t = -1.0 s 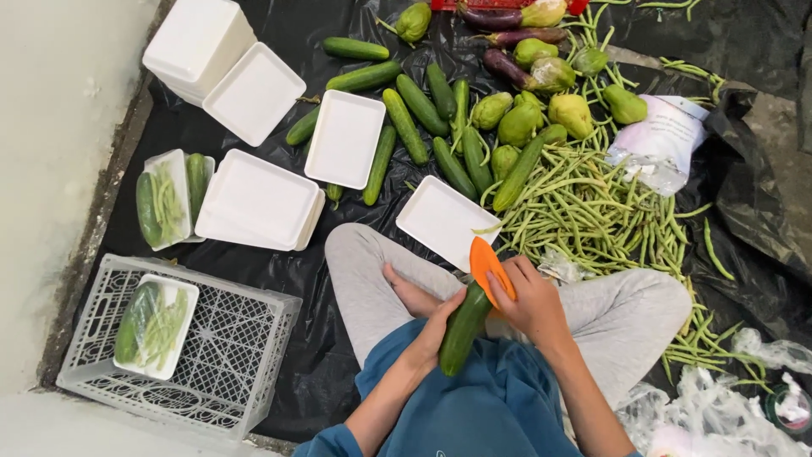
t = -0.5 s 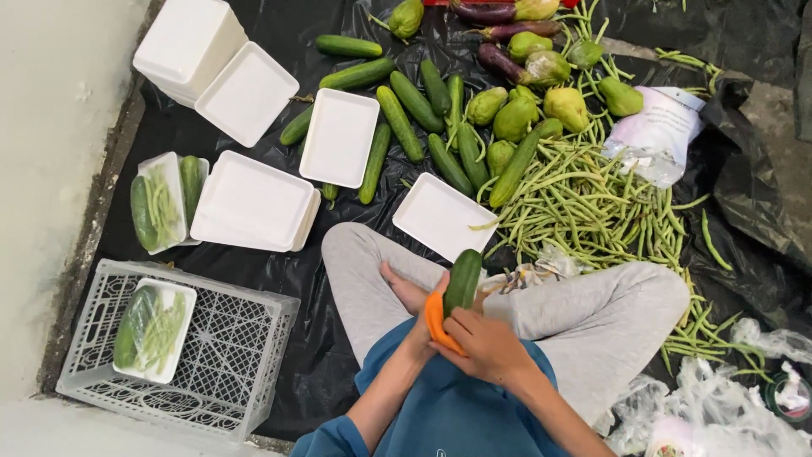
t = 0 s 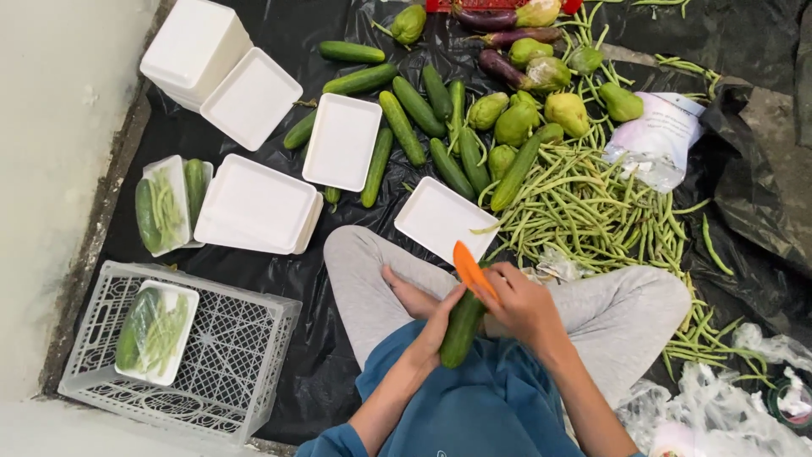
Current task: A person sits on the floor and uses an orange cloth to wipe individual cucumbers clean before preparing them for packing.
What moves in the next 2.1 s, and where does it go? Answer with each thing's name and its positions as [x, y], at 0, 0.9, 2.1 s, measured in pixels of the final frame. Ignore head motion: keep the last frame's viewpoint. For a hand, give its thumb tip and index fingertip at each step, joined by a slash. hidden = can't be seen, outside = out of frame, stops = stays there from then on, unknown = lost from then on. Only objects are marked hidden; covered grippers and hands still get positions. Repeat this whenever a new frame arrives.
dark green cucumber: [464, 321] [461, 295] [464, 300]
orange cloth: [472, 272] [436, 330] [441, 335]
left hand: [467, 279]/[475, 288] [448, 272]/[468, 278] [454, 285]/[464, 273]
right hand: [479, 291]/[486, 275] [449, 346]/[453, 334] [450, 352]/[455, 334]

